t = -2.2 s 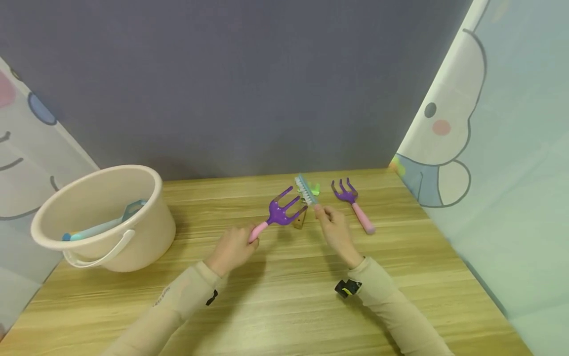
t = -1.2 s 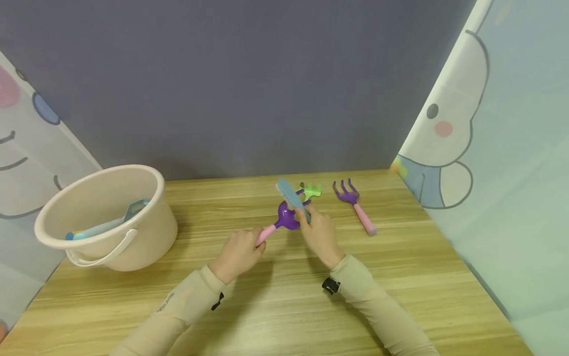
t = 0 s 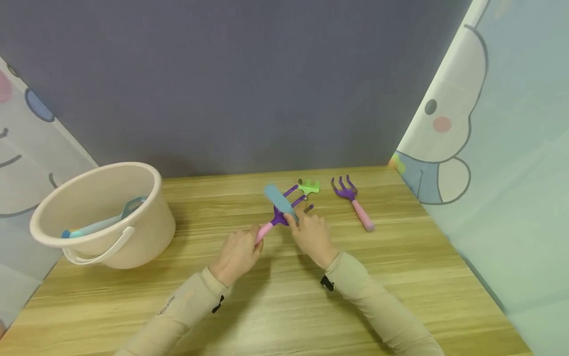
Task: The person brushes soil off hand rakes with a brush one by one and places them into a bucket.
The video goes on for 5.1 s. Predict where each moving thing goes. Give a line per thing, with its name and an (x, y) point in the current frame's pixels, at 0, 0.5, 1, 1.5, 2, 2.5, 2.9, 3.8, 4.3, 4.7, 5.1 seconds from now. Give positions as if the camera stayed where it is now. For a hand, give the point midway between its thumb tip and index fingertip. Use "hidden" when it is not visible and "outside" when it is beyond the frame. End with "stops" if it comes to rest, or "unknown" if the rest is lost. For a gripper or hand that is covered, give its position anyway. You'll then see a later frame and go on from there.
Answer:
purple hand rake with pink handle: (276, 222) (276, 222) (276, 222) (276, 220) (269, 214) stops

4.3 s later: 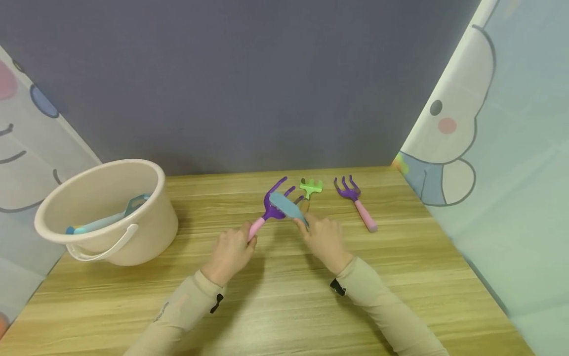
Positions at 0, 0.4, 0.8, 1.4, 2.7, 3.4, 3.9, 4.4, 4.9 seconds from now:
blue scrub brush: (289, 208) (288, 205) (284, 204) (288, 209) (300, 202) stops
right hand: (300, 227) (297, 221) (296, 217) (294, 224) (316, 218) (318, 212) (309, 212) (306, 218) (312, 218)

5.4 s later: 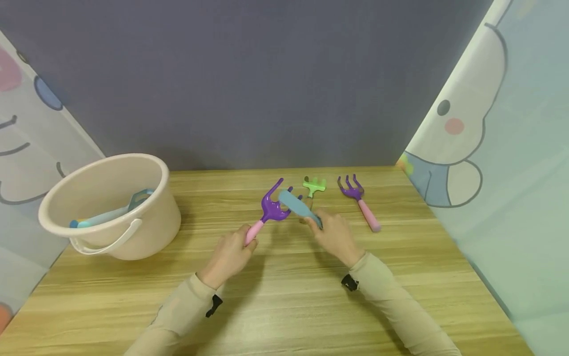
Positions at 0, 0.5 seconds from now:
blue scrub brush: (299, 208) (314, 195)
right hand: (309, 223) (320, 214)

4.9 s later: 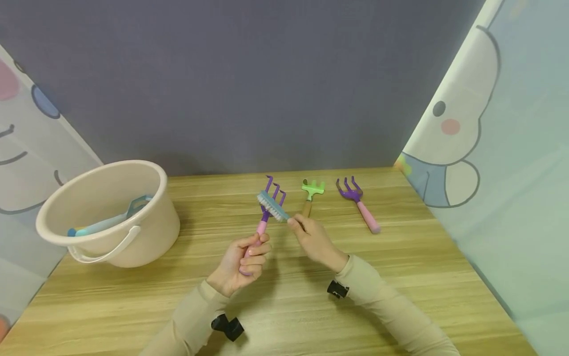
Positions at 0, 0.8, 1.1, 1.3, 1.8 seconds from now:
purple hand rake with pink handle: (266, 216) (261, 215) (255, 217) (255, 219) (247, 217)
blue scrub brush: (276, 210) (297, 197) (307, 199) (310, 199) (314, 201)
left hand: (257, 240) (251, 243) (245, 245) (245, 246) (242, 253)
right hand: (290, 230) (307, 217) (316, 219) (319, 219) (323, 220)

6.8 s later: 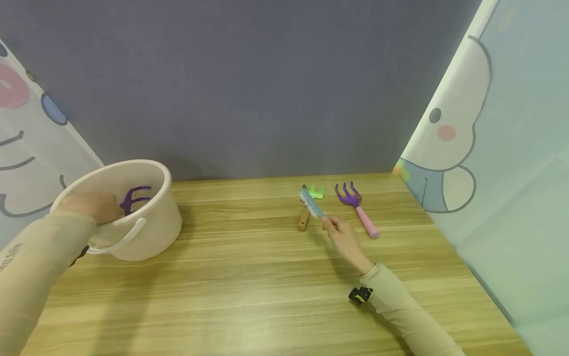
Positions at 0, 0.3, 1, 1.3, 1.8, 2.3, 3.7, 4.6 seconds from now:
blue scrub brush: (313, 206) (314, 206) (318, 203) (322, 204) (330, 201) (332, 199) (343, 191) (342, 192)
small green rake with wooden handle: (307, 210) (307, 210) (307, 210) (307, 210) (307, 210) (307, 210) (305, 199) (302, 199)
right hand: (324, 226) (326, 225) (330, 224) (333, 223) (341, 221) (343, 218) (352, 212) (351, 213)

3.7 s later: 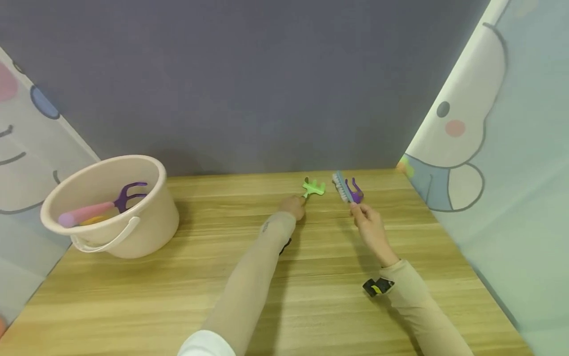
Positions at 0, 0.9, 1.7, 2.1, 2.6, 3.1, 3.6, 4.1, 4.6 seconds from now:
blue scrub brush: (344, 190) (343, 191) (340, 193) (333, 191) (325, 193) (311, 202) (298, 205) (297, 204) (301, 198)
small green rake with wooden handle: (305, 197) (302, 197) (290, 191) (280, 196) (277, 207) (281, 215) (283, 220) stops
left hand: (304, 206) (301, 210) (284, 202) (273, 208) (269, 221) (270, 228) (273, 234) stops
right hand: (354, 212) (353, 213) (350, 215) (344, 214) (336, 213) (322, 218) (315, 223) (314, 222) (315, 215)

